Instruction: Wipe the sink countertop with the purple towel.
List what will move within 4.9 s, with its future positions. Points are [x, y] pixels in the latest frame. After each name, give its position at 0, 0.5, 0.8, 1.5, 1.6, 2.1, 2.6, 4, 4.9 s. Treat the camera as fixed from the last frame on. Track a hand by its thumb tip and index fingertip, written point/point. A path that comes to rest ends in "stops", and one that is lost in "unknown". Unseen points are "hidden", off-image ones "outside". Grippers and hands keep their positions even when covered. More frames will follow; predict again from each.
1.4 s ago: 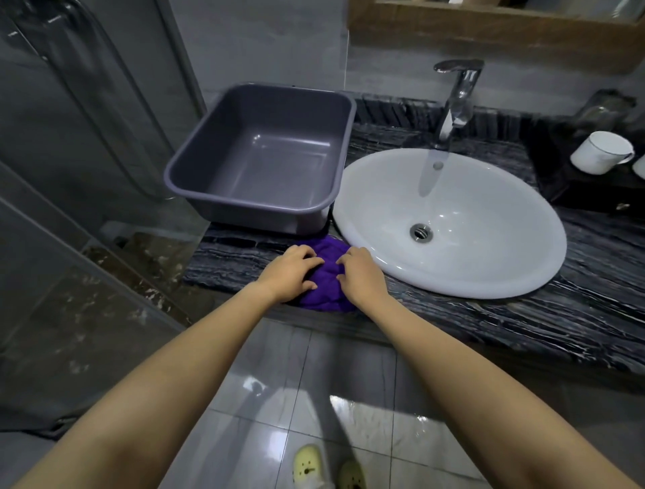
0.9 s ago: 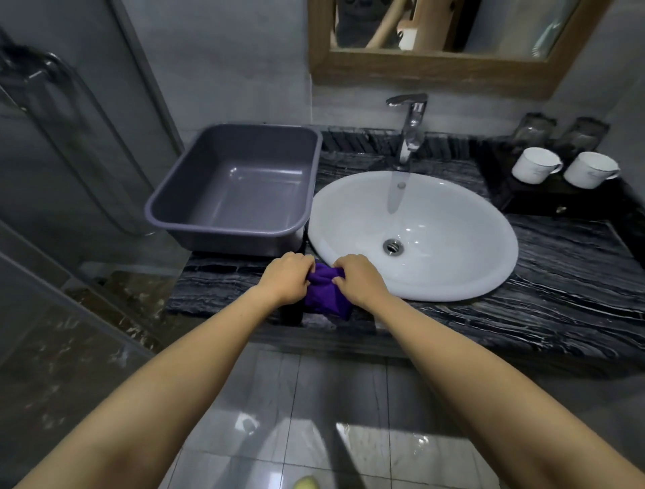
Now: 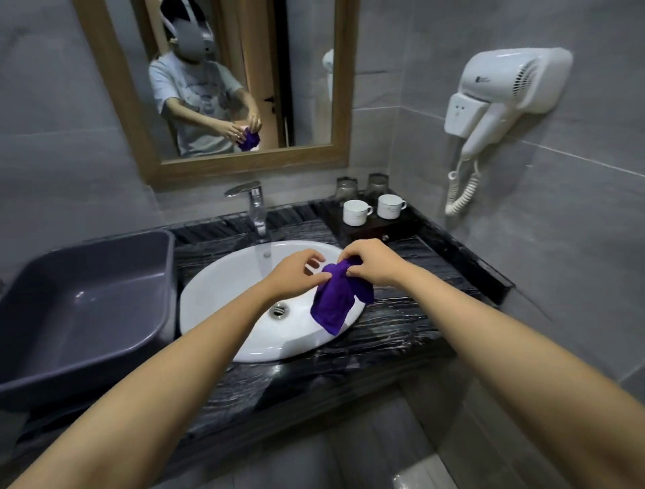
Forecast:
purple towel: [340, 292] [407, 263] [423, 260] [432, 302] [433, 308] [416, 309] [418, 306] [435, 289] [386, 268]
left hand: [330, 275]/[324, 264] [403, 250]/[405, 252] [406, 261]/[401, 238] [412, 291]/[408, 286] [411, 295]/[407, 292] [391, 287]/[387, 282] [378, 288]/[366, 270] [380, 289]/[365, 270] [385, 288]/[366, 269]
right hand: [349, 272]/[339, 265] [408, 243]/[408, 239] [420, 241]/[415, 237] [456, 288]/[451, 284] [458, 293]/[452, 290] [432, 288]/[433, 278] [397, 309]/[400, 287] [422, 290]/[424, 276] [382, 264]/[373, 259]

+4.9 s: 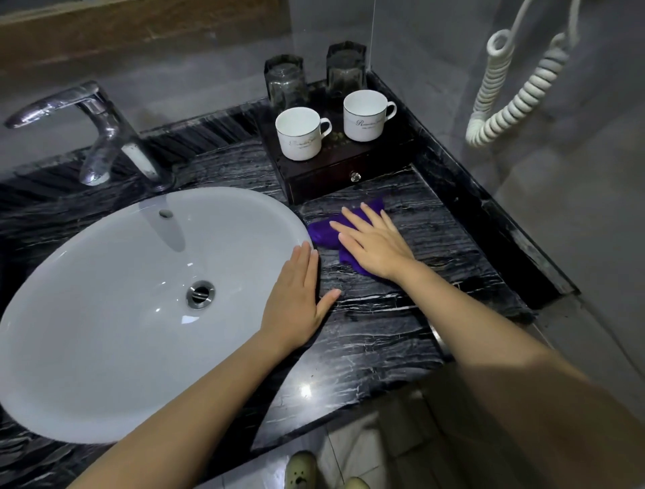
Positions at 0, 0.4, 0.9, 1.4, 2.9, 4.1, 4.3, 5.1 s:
purple towel: [351, 237] [342, 283] [360, 337] [446, 270] [332, 344] [237, 450] [192, 472] outside
left hand: [337, 288]/[312, 248] [315, 349]/[293, 290] [315, 361]/[292, 303] [318, 356]/[291, 306] [264, 401]/[252, 330] [229, 486]/[225, 429] outside/[181, 449] outside
right hand: [341, 233]/[331, 219] [331, 292]/[321, 267] [355, 346]/[340, 316] [441, 274]/[436, 249] [313, 358]/[317, 319] [259, 461]/[254, 431] [203, 471]/[204, 442] outside

